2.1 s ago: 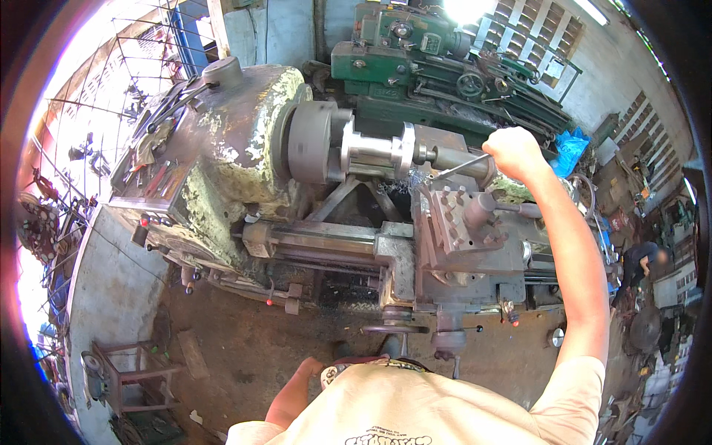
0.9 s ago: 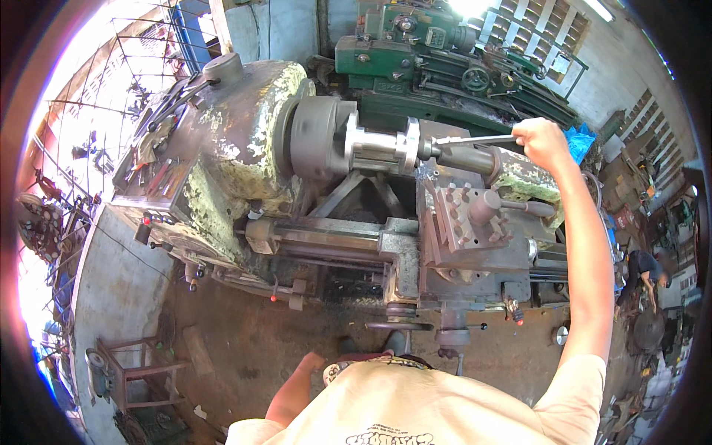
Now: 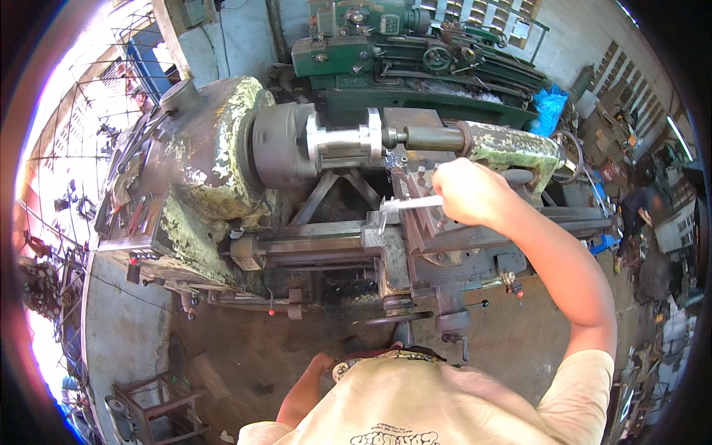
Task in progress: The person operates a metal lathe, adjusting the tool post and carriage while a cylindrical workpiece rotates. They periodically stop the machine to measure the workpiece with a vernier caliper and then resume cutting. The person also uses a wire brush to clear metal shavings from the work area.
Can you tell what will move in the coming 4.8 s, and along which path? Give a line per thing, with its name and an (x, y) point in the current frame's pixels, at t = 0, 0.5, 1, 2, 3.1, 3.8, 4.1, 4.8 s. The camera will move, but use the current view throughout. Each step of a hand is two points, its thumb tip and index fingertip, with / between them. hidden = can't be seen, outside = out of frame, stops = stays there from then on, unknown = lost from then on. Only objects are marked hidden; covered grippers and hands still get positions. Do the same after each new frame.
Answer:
steel vernier caliper: (434, 201) (429, 158) (432, 170) (463, 118) (511, 112) (498, 230) (496, 230) (502, 246)
left hand: (337, 367)/(333, 366) (341, 364)/(336, 366) (342, 353)/(337, 357) (339, 361)/(335, 362) (339, 364)/(330, 366) (382, 315)/(385, 319) (369, 323)/(371, 325) (379, 338)/(360, 324)
right hand: (453, 197)/(450, 194) (456, 150)/(448, 147) (455, 159)/(450, 160) (496, 123)/(491, 122) (543, 156)/(538, 151) (497, 266)/(504, 259) (499, 265)/(503, 257) (504, 323)/(502, 323)

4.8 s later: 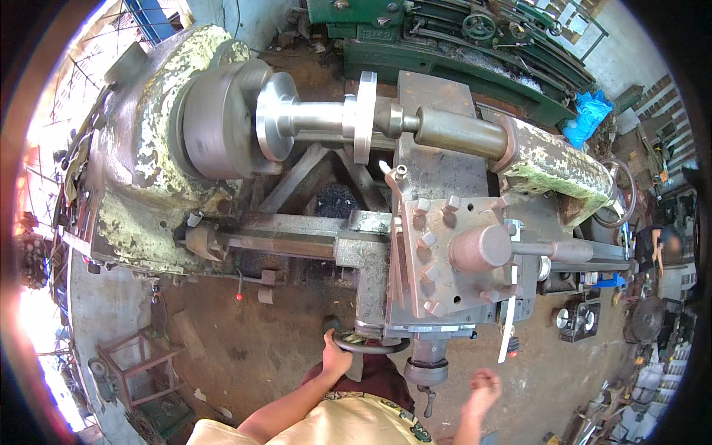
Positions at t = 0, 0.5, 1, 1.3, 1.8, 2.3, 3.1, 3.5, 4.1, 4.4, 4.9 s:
steel vernier caliper: (512, 298) (512, 298) (568, 304) (666, 278) (460, 5) (417, 48) (405, 59) (403, 62) stops
left hand: (347, 350)/(330, 329) (256, 304)/(253, 307) (245, 287)/(247, 288) (250, 294)/(242, 293) (277, 95)/(283, 83) (382, 37)/(389, 30) (360, 64)/(360, 53) (362, 66)/(362, 53) (365, 59)/(360, 48) (366, 59)/(361, 47) (363, 54)/(361, 48)
right hand: (486, 372)/(484, 369) (527, 333)/(534, 324) (560, 322)/(564, 318) (657, 286)/(650, 275) (453, 10)/(465, 9) (410, 53)/(416, 39) (416, 73)/(412, 51) (413, 74)/(411, 52) stops

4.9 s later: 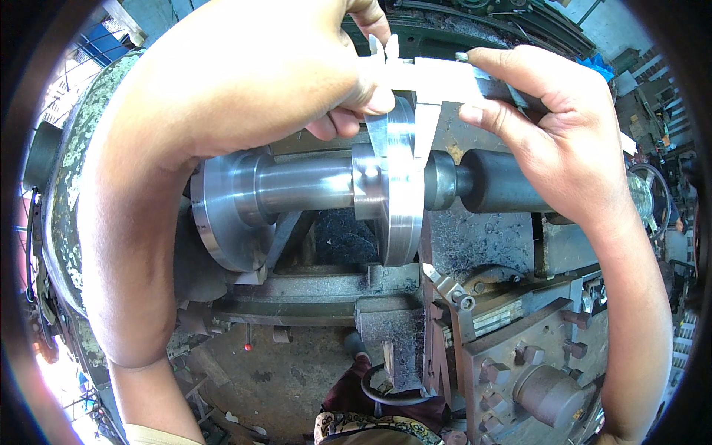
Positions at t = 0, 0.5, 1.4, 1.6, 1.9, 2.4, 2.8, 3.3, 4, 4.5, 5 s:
steel vernier caliper: (461, 81) (462, 81) (464, 80) (462, 80) (462, 80) (462, 81) (463, 81) (464, 82) (513, 46) hidden (610, 387)
left hand: (394, 79)/(377, 56) (417, 90)/(387, 51) (400, 91)/(369, 56) (398, 91)/(363, 56) (390, 91)/(351, 53) (400, 89)/(357, 46) (389, 87)/(351, 42) (436, 92)/(400, 25) (355, 67)/outside unknown
right hand: (474, 109)/(475, 59) (470, 111)/(475, 61) (471, 111)/(475, 61) (472, 111)/(476, 61) (473, 112)/(477, 61) (474, 111)/(476, 62) (474, 110)/(476, 61) (475, 111)/(477, 64) (498, 94)/(500, 43) unknown

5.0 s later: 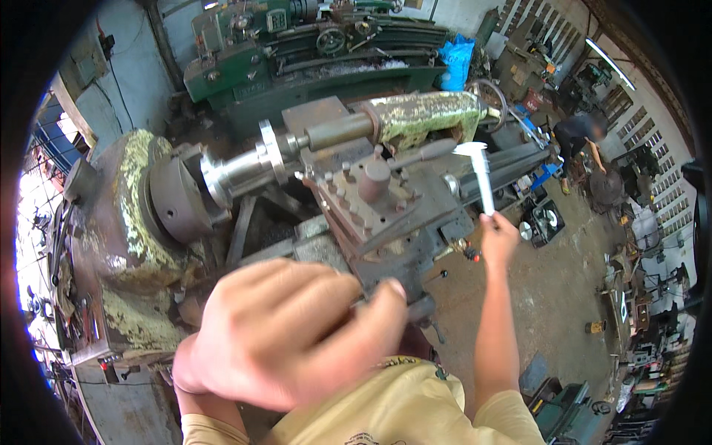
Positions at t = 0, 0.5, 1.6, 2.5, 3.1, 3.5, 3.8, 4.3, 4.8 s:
steel vernier caliper: (485, 191) (430, 206) (431, 213) stops
left hand: (358, 301)/(370, 291) outside (371, 345)/(334, 340) (395, 322)/(396, 324) (295, 364)/(270, 357) (264, 354)/(246, 350) (327, 328)/(331, 336) (335, 331)/(336, 335) (334, 329)/(339, 333)
right hand: (485, 215)/(491, 211) (443, 214)/(447, 210) (450, 323)/(453, 315) (419, 336)/(428, 303) (414, 329)/(426, 303) (412, 324)/(429, 305) (409, 321)/(424, 304) (408, 320)/(419, 297) (417, 315)/(412, 297)

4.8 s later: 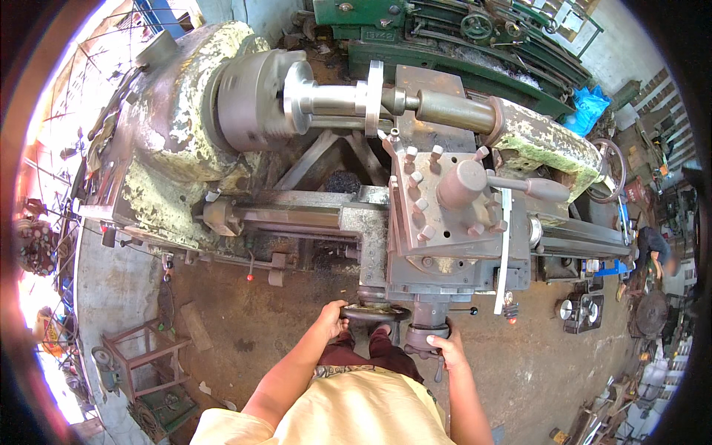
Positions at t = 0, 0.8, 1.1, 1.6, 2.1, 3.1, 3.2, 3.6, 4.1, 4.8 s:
left hand: (345, 302)/(347, 308) (354, 304)/(359, 311) (351, 305)/(357, 311) (362, 294)/(339, 302) (394, 300)/(349, 289) (382, 310)/(334, 297) (381, 310)/(334, 298) (380, 308)/(334, 296) (378, 306)/(333, 295) (327, 403)/(325, 401)
right hand: (429, 339)/(435, 317) (475, 309)/(467, 309) (471, 308)/(466, 314) (468, 285)/(465, 288) (521, 271)/(521, 272) (517, 275)/(517, 280) (516, 274)/(517, 278) (513, 274)/(518, 277) stops

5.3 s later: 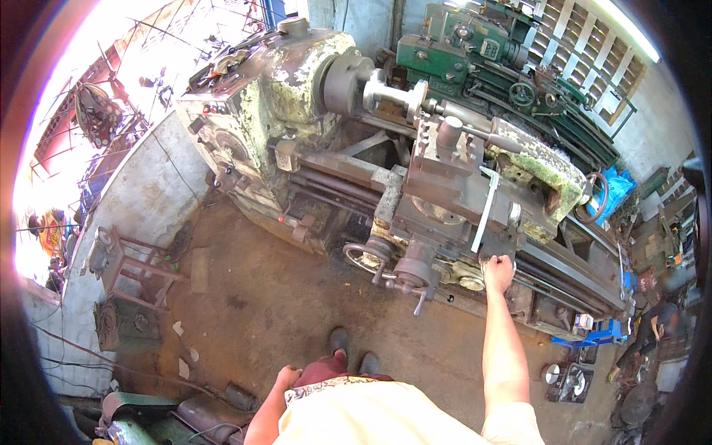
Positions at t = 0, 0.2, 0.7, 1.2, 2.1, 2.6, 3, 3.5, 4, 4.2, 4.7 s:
left hand: (302, 371)/(295, 370) (304, 375)/(298, 377) (300, 372)/(295, 372) (302, 359)/(296, 358) (296, 354)/(293, 357) stops

